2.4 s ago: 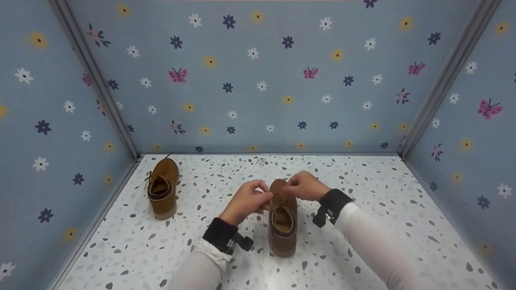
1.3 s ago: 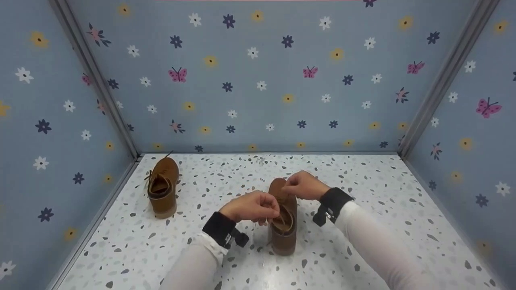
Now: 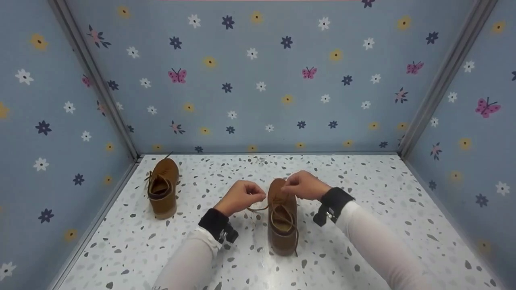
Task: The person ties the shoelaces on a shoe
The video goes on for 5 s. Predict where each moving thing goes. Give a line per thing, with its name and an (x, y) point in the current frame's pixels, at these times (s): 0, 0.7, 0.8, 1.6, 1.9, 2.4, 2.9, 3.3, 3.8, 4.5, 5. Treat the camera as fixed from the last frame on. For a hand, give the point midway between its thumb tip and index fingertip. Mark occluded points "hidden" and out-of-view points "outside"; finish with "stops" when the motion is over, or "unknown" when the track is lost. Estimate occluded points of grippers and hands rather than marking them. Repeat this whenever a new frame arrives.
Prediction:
left hand: (259, 192) (265, 189) (267, 189) (270, 190) (269, 190) (265, 191) (265, 196) (265, 197) (263, 201) stops
right hand: (278, 188) (277, 188) (277, 188) (280, 184) (285, 190) (276, 215) (279, 210) (282, 205) (279, 195) stops

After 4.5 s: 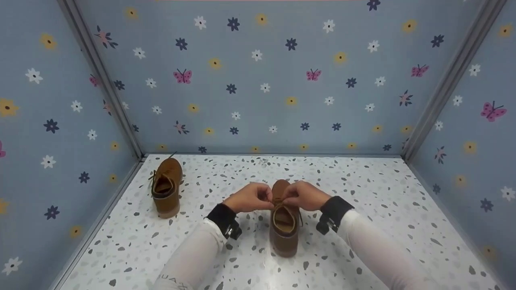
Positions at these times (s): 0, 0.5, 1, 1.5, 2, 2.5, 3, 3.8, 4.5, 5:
left hand: (265, 201) (266, 201) (266, 205) (266, 206) (266, 206) (267, 206) (266, 207) (268, 208) (268, 204) (265, 190)

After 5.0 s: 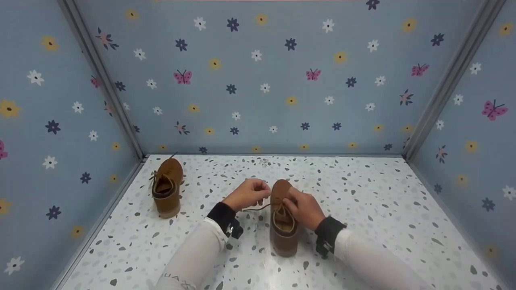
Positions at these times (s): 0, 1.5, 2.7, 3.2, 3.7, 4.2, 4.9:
right hand: (281, 197) (280, 197) (277, 205) (279, 206) (290, 196) (293, 191) (297, 192)

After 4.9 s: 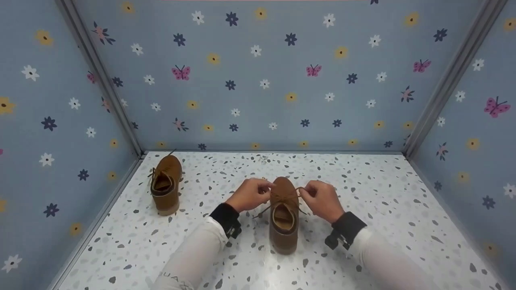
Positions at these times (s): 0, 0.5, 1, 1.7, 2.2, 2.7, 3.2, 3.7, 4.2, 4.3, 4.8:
left hand: (267, 187) (266, 192) (263, 188) (258, 190) (249, 193) (245, 196) (246, 196) (248, 190) (243, 177) (240, 176) (210, 175)
right hand: (297, 189) (296, 192) (298, 189) (304, 191) (310, 194) (314, 195) (314, 195) (307, 193) (286, 203) (279, 212) (274, 235)

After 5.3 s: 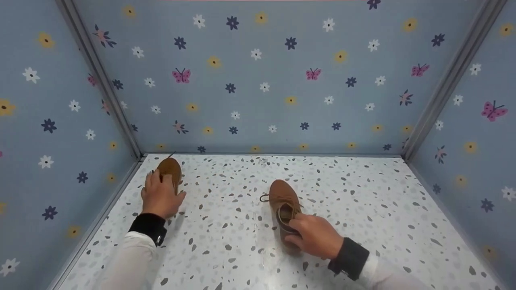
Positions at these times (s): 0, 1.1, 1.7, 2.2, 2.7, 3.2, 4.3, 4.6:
brown lace-up shoe: (286, 216) (343, 179) (346, 183) (351, 181) stops
brown lace-up shoe: (165, 185) (166, 187) (172, 182) (203, 172) (238, 179) (264, 200) (277, 221) (277, 221)
left hand: (172, 180) (166, 198) (170, 195) (200, 190) (234, 200) (259, 223) (271, 235) (271, 236)
right hand: (282, 231) (339, 188) (340, 189) (337, 177) (321, 168) (296, 183) (270, 203) (273, 193)

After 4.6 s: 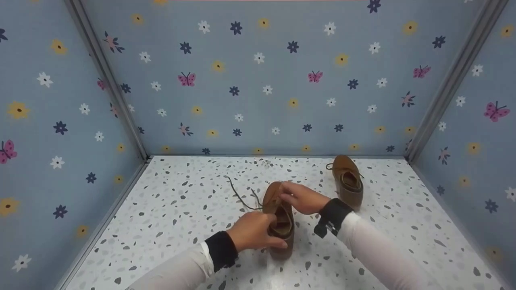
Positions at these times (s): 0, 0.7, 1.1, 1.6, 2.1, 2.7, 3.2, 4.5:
left hand: (273, 235) (273, 234) (274, 232) (267, 216) (263, 203) (252, 199) (252, 186) (286, 185)
right hand: (275, 193) (281, 182) (284, 173) (296, 158) (306, 156) (312, 159) (312, 164) (313, 166)

